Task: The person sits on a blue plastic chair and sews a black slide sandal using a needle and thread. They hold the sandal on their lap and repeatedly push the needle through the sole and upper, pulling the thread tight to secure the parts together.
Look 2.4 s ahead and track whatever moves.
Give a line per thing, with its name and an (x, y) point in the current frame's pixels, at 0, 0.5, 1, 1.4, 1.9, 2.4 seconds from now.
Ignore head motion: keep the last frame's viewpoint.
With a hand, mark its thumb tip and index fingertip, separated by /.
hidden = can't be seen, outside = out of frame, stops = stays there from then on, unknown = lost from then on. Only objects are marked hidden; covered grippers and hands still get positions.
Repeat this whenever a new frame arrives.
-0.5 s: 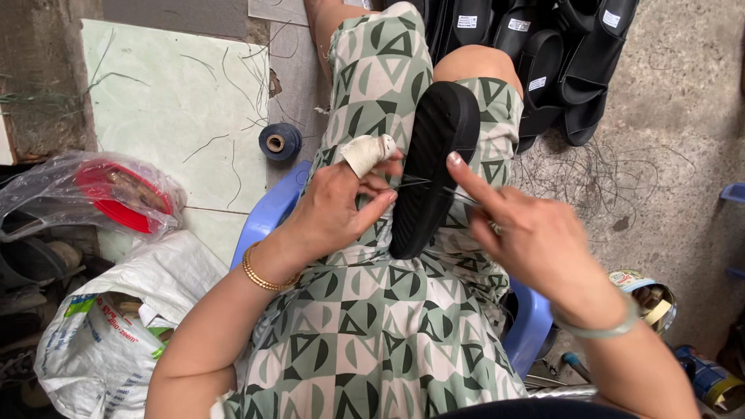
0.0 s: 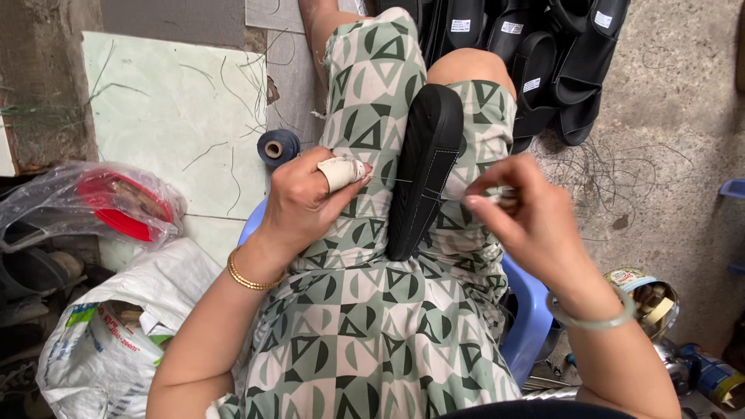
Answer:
sewing needle awl: (494, 200) (443, 199) (449, 204) (448, 206) (487, 211) hidden
thin sewing thread: (393, 179) (374, 173) (374, 173) (376, 170) hidden hidden
left hand: (367, 175)/(359, 174) (333, 161)/(326, 162) (333, 161)/(327, 163) (335, 164)/(329, 164) outside/(286, 2) (356, 137)/(342, 71)
right hand: (469, 200)/(483, 188) (460, 209)/(449, 201) (465, 208)/(449, 199) (444, 206)/(447, 207) (486, 202)/(485, 223) (487, 220)/(472, 183)

